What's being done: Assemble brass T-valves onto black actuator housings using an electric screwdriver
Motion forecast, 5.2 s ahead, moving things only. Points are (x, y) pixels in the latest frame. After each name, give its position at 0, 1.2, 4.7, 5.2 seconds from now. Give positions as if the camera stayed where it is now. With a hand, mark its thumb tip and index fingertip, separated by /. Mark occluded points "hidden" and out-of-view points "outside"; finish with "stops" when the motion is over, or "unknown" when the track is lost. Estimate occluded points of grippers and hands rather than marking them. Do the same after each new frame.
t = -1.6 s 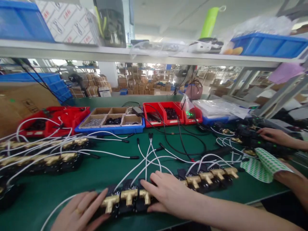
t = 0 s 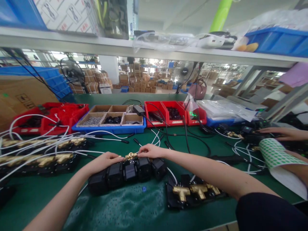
row of black actuators with brass T-valves: (129, 171) (129, 163) (145, 154) (145, 154)
row of black actuators with brass T-valves: (200, 192) (200, 192) hidden (213, 175)
left hand: (126, 157)/(122, 165) (130, 167)/(131, 151) unknown
right hand: (136, 157)/(139, 157) (144, 165)/(141, 149) (221, 158)/(214, 146) (200, 187)/(196, 169)

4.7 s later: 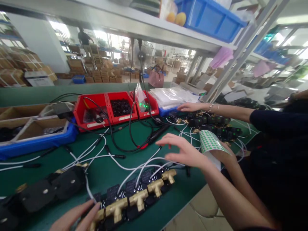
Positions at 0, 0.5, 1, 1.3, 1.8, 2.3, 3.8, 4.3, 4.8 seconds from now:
row of black actuators with brass T-valves: (38, 196) (38, 196) (38, 196) (38, 196) (38, 196) (38, 196) (54, 200) (74, 192) hidden
row of black actuators with brass T-valves: hidden (135, 189) (132, 176) (130, 167) (120, 169) (108, 170) (126, 166) hidden hidden
right hand: (158, 159)/(154, 146) (139, 199)/(139, 175) (139, 160)/(140, 158) (137, 151)/(143, 154) (147, 174)/(144, 151) (142, 165)/(137, 147) outside/(18, 206) (9, 144)/(16, 136) (17, 148)/(24, 142)

